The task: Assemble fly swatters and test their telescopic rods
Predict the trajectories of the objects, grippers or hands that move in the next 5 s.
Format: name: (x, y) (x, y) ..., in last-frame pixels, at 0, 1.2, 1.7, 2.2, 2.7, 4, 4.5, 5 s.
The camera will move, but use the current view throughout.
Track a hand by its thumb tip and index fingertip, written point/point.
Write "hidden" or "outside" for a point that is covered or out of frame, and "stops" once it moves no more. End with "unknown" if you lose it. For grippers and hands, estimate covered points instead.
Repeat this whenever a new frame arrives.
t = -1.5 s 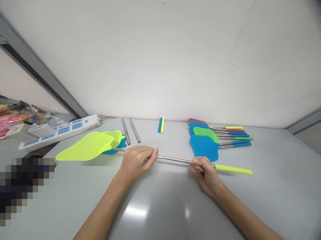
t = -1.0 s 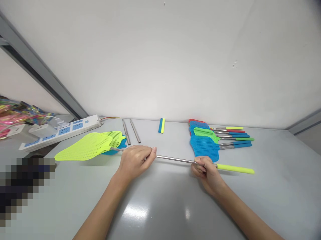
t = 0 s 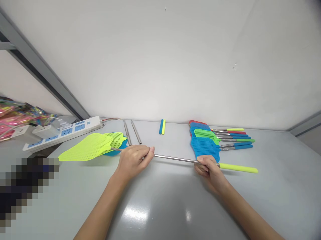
neon yellow telescopic fly swatter: (159, 156) (160, 158) (153, 161) (153, 162) (149, 163) (144, 159) (142, 157) (139, 156)
left hand: (151, 150)/(141, 162) (158, 153)/(160, 157) (182, 172)/(188, 166) (179, 170)/(181, 170) (178, 171)/(177, 176) (170, 166)/(167, 168) (165, 163)/(162, 166) (161, 160)/(159, 164)
right hand: (198, 159)/(210, 170) (194, 156)/(200, 173) (188, 160)/(193, 178) (186, 164)/(189, 181) (184, 169)/(193, 181) (188, 167)/(200, 179) (189, 165)/(201, 177) (191, 164)/(202, 177)

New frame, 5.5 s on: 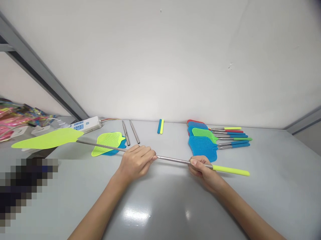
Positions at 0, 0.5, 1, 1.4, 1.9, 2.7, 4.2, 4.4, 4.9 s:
neon yellow telescopic fly swatter: (134, 153) (138, 154) (142, 155) (145, 153) (144, 156) (140, 155) (127, 152) (128, 151) (132, 155)
left hand: (154, 156)/(153, 160) (157, 155)/(155, 162) (163, 159)/(156, 161) (165, 159)/(162, 158) (171, 165)/(164, 164) (161, 160)/(150, 162) (149, 155)/(138, 160) (149, 156)/(139, 158) (162, 162)/(156, 159)
right hand: (191, 161)/(201, 173) (190, 158)/(198, 171) (189, 156)/(192, 176) (187, 158)/(192, 177) (185, 161)/(191, 179) (189, 160)/(199, 175) (193, 158)/(206, 171) (193, 156)/(204, 172) (200, 151)/(200, 174)

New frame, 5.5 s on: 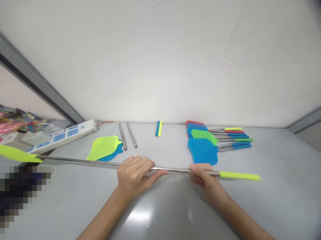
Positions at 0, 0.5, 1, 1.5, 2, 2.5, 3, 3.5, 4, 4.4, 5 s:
neon yellow telescopic fly swatter: (129, 165) (132, 163) (130, 160) (128, 159) (127, 159) (127, 159) (122, 160) (126, 160) (126, 159) (132, 160) (131, 164)
left hand: (163, 169)/(150, 173) (155, 161)/(142, 169) (148, 159)/(135, 166) (146, 158)/(135, 166) (145, 157)/(132, 166) (148, 158)/(137, 164) (151, 160)/(145, 162) (151, 160)/(146, 161) (151, 159)/(146, 161) (153, 159)/(146, 161) (158, 161)/(154, 162)
right hand: (192, 165)/(205, 181) (204, 157)/(218, 170) (206, 156)/(220, 169) (208, 155)/(222, 168) (208, 156)/(223, 168) (213, 151)/(223, 166) (228, 145)/(225, 158) (237, 145)/(231, 155) (227, 148)/(227, 157) (238, 145)/(239, 156) (245, 144)/(245, 154)

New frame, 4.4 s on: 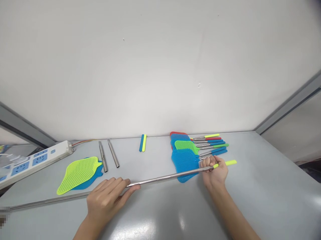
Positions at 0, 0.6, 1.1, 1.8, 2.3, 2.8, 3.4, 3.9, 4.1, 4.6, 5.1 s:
neon yellow telescopic fly swatter: (110, 189) (109, 194) (109, 195) (113, 207) (113, 201) (117, 197) (106, 177) (107, 170) (112, 167) (95, 166) (112, 188)
left hand: (135, 183)/(128, 186) (140, 184)/(136, 186) (145, 188)/(141, 190) (154, 192)/(151, 193) (152, 190)/(151, 188) (162, 186)/(164, 190) (173, 164)/(171, 174) (167, 157)/(165, 166) (167, 157)/(167, 165) (166, 157)/(163, 165) (176, 165)/(176, 176)
right hand: (214, 156)/(215, 167) (220, 154)/(220, 164) (219, 158)/(218, 168) (206, 162)/(205, 174) (206, 162)/(205, 174) (214, 159)/(210, 170) (217, 148)/(215, 158) (213, 141)/(209, 152) (212, 141)/(206, 153) (202, 146)/(198, 157) (200, 147)/(195, 160)

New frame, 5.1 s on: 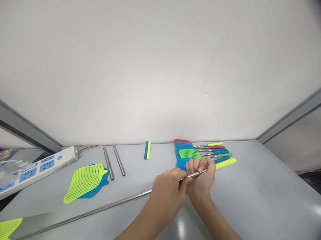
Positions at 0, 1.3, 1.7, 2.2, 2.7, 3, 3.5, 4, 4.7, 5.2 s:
neon yellow telescopic fly swatter: (122, 201) (118, 195) (123, 192) (135, 170) (137, 171) (134, 179) (123, 179) (123, 178) (132, 176) (128, 179)
left hand: (184, 178)/(184, 189) (185, 178)/(185, 188) (189, 175)/(189, 183) (177, 168)/(165, 177) (174, 167)/(159, 179) (180, 173)/(164, 184) (177, 173)/(163, 183) (178, 172)/(163, 183) (185, 172)/(173, 180) (187, 172)/(176, 183)
right hand: (206, 159)/(202, 173) (202, 162)/(198, 177) (208, 158)/(204, 173) (227, 152)/(222, 165) (233, 151)/(229, 164) (231, 152)/(228, 166) (223, 153)/(220, 166) (222, 153)/(218, 167) (218, 156)/(214, 170) (214, 157)/(210, 172)

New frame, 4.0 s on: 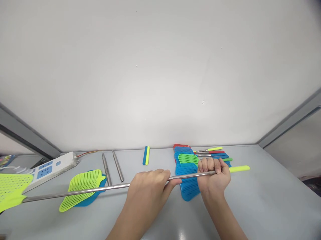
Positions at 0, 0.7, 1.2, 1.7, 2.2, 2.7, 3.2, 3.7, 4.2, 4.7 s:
neon yellow telescopic fly swatter: (122, 185) (131, 183) (127, 186) (128, 186) (127, 192) (140, 194) (127, 181) (149, 175) (152, 180) (146, 183)
left hand: (177, 179)/(162, 190) (185, 178)/(172, 187) (187, 178)/(176, 190) (182, 181)/(173, 194) (185, 185)/(182, 196) (184, 180)/(177, 190) (176, 171)/(167, 180) (173, 171)/(165, 183) (178, 174)/(172, 185) (180, 175)/(177, 185)
right hand: (221, 159)/(218, 173) (218, 161)/(214, 176) (214, 163)/(210, 178) (208, 167)/(205, 183) (204, 170)/(201, 186) (203, 158)/(200, 172) (210, 151)/(211, 161) (221, 150)/(225, 159) (228, 152)/(233, 164) (226, 153)/(229, 167)

